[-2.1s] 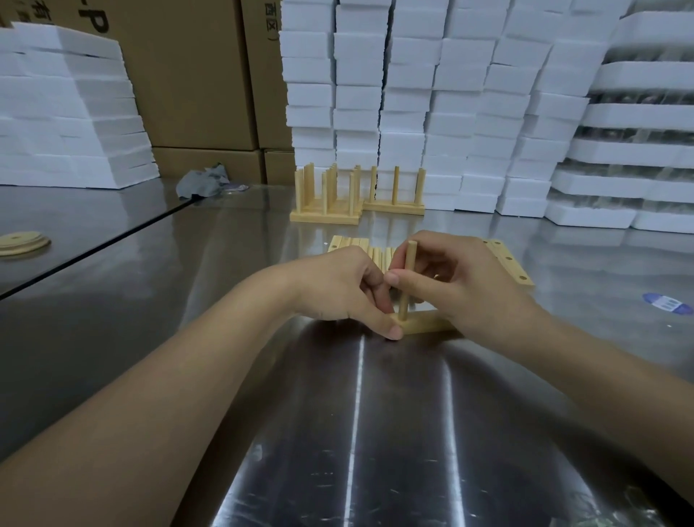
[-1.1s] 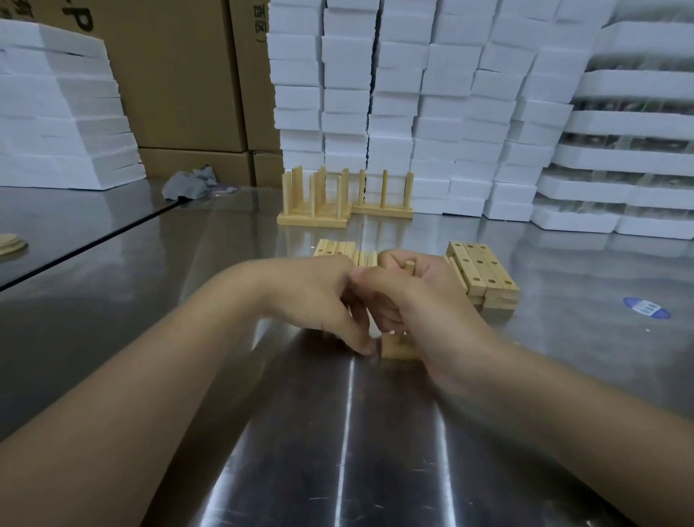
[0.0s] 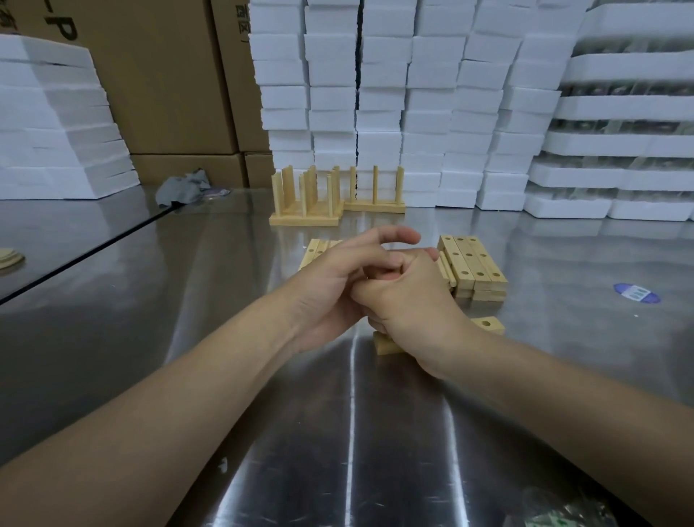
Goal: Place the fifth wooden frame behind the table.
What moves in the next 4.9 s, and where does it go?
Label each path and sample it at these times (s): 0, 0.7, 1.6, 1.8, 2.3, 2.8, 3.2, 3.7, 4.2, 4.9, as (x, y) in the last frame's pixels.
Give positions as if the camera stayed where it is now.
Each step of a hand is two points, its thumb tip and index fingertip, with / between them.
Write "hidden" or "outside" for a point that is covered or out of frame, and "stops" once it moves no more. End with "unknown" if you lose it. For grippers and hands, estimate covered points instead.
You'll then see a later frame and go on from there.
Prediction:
wooden base bar with three holes: (437, 338) (427, 337) (372, 322) stops
round wooden dowel: hidden hidden hidden hidden (386, 210) (374, 229) (379, 227) (360, 243) (370, 280) (371, 280)
left hand: (396, 268)/(414, 247) (369, 229)/(389, 226) (279, 220)/(291, 240) (280, 223)/(292, 242) (303, 217)/(314, 231) (336, 220)/(342, 215) (338, 229)/(346, 221) (341, 210)/(349, 201) (368, 244)/(373, 233) (370, 246)/(378, 238)
right hand: (356, 292)/(362, 311) (344, 290)/(353, 288) (413, 280)/(404, 260) (384, 287)/(381, 263) (424, 212)/(421, 208) (403, 242)/(410, 231) (406, 232)/(412, 218) (366, 273)/(372, 281) (364, 291)/(369, 304) (367, 299)/(372, 306)

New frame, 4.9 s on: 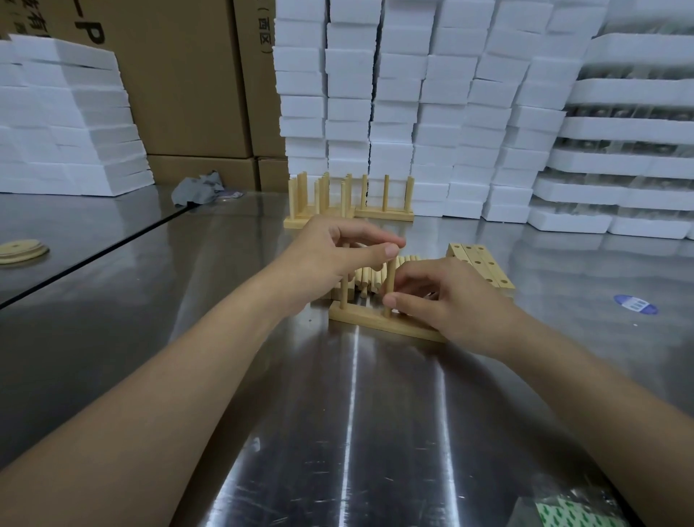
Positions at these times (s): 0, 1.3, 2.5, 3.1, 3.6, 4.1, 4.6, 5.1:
round wooden dowel: (344, 289) (344, 289) (344, 289) (341, 295) (346, 267) (349, 289) (348, 307) hidden
round wooden dowel: (389, 281) (392, 280) (390, 281) (388, 280) (422, 242) (400, 272) (398, 278) (400, 280)
left hand: (390, 249)/(397, 242) (396, 259)/(394, 248) (402, 246)/(396, 259) (393, 239)/(386, 275) (376, 252)/(385, 280) (375, 232)/(386, 243) (406, 230)/(390, 254) (414, 234)/(387, 274)
right hand: (384, 299)/(389, 306) (388, 297)/(388, 307) (379, 277)/(370, 281) (379, 275)/(368, 286) (422, 232)/(417, 241) (401, 270)/(393, 272) (399, 277)/(394, 277) (403, 278)/(389, 271)

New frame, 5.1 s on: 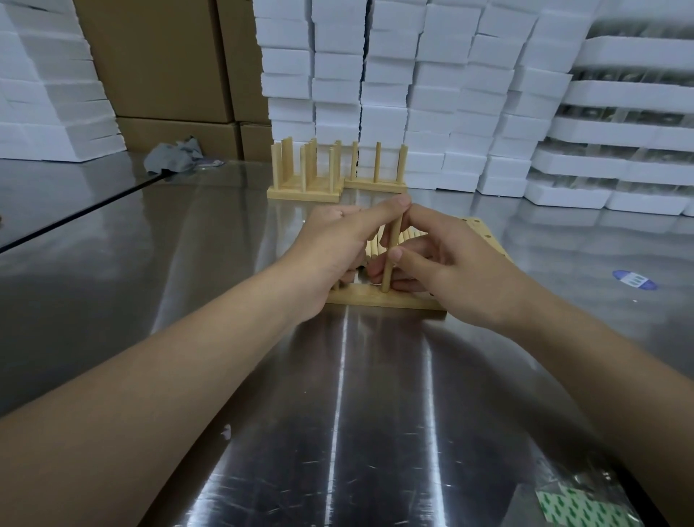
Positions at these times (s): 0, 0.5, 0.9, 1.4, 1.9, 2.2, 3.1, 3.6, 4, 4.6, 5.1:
wooden base bar with three holes: (385, 298) (383, 297) (373, 300) (368, 298) (369, 298) (373, 298) (375, 298) stops
round wooden dowel: (391, 251) (389, 253) (420, 196) (424, 259) (426, 258) (423, 257) (426, 273) hidden hidden hidden hidden
left hand: (408, 199)/(377, 244) (405, 205)/(375, 244) (362, 170)/(347, 237) (357, 183)/(344, 234) (360, 188)/(347, 237) (363, 191)/(349, 238) (364, 195)/(351, 240) (341, 188)/(349, 238) (337, 184)/(344, 219) (343, 239)/(326, 230) (347, 237)/(328, 238)
right hand: (395, 250)/(380, 241) (393, 255)/(378, 243) (423, 211)/(420, 213) (410, 245)/(438, 274) (411, 245)/(424, 267) (405, 242)/(418, 269) (426, 218)/(444, 239) (423, 222)/(439, 243) (409, 200)/(424, 223) (399, 227)/(427, 235) (402, 232)/(434, 238)

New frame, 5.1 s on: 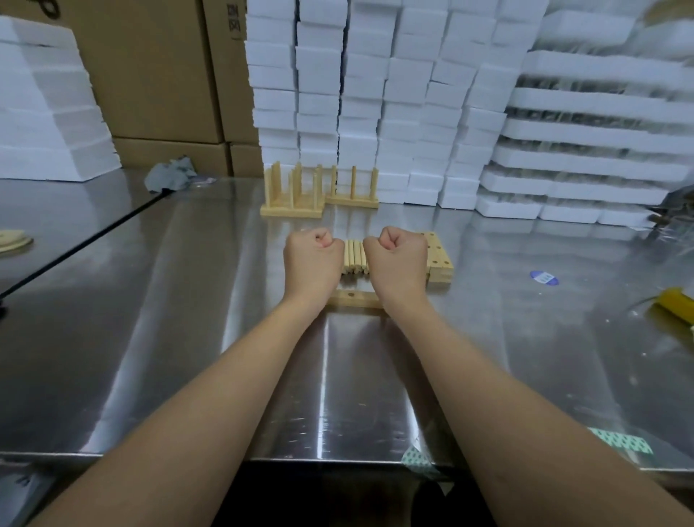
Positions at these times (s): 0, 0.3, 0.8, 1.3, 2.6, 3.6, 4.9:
round wooden dowel: hidden hidden hidden hidden (393, 217) (371, 259) (365, 272)
left hand: (331, 253)/(318, 256) (332, 252)/(320, 254) (340, 241)/(321, 257) (343, 233)/(325, 256) (360, 226)/(359, 215) (319, 223)/(335, 249) (330, 229)/(334, 258)
right hand: (371, 249)/(392, 255) (368, 251)/(387, 258) (423, 251)/(419, 243) (410, 274)/(408, 261) (419, 220)/(421, 206) (385, 234)/(379, 233) (369, 244)/(360, 241)

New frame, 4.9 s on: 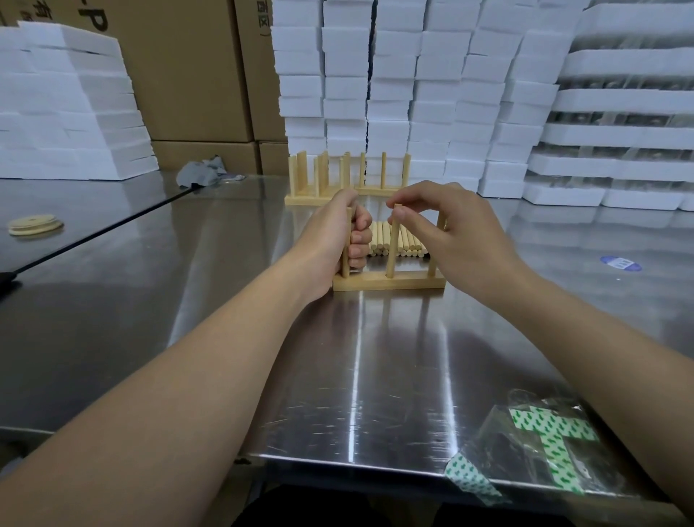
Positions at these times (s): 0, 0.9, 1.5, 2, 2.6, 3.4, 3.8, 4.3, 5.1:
wooden base bar with three holes: (389, 281) (392, 281) (390, 282) (390, 280) (394, 281) (393, 278) (394, 273) (395, 192) (383, 195)
round wooden dowel: (348, 244) (349, 256) (347, 259) (348, 259) (350, 266) (348, 261) (352, 241) (351, 168) (364, 175)
round wooden dowel: (437, 243) (437, 243) (437, 243) (437, 243) (437, 243) (436, 256) (439, 240) (438, 154) (413, 179)
round wooden dowel: (394, 243) (394, 242) (395, 244) (392, 245) (395, 245) (396, 244) (396, 241) (394, 161) (388, 178)
left hand: (354, 198)/(358, 228) (376, 158)/(364, 207) (408, 192)/(384, 213) (409, 196)/(373, 216) (396, 193)/(380, 209) (407, 210)/(380, 218) (344, 151)/(365, 195) (297, 175)/(312, 211) (271, 185)/(270, 204)
right hand: (398, 208)/(388, 205) (390, 212)/(396, 213) (392, 220)/(406, 229) (390, 224)/(399, 230) (436, 205)/(414, 219) (436, 211)/(453, 228) (408, 224)/(417, 230) (433, 190)/(433, 189) (411, 200)/(418, 195)

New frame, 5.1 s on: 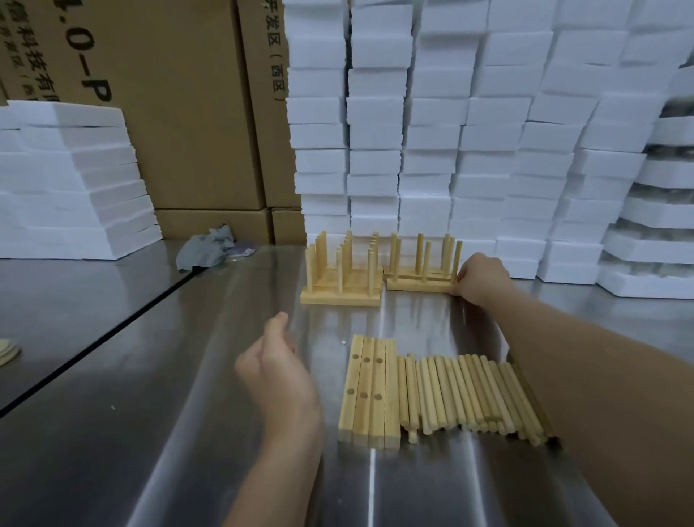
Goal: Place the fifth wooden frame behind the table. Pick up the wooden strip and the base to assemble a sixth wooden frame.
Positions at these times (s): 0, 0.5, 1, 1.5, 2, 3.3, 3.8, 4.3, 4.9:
wooden base bar with three holes: (547, 381) (547, 381) (547, 381) (547, 381) (546, 382) (488, 478) (495, 494) (493, 497) (488, 492)
left hand: (282, 320)/(280, 361) (289, 321)/(282, 366) (298, 319)/(293, 356) (328, 327)/(325, 344) (335, 329)/(328, 355) (340, 328)/(333, 361) (360, 328)/(361, 354) (477, 428)/(461, 380) (439, 310)/(441, 294)
right hand: (456, 290)/(464, 282) (448, 286)/(460, 281) (472, 257)/(481, 255) (599, 360)/(598, 359) (564, 443)/(540, 371) (563, 498)/(556, 480) (529, 517)/(529, 512) (533, 524)/(527, 513) (523, 520)/(527, 506)

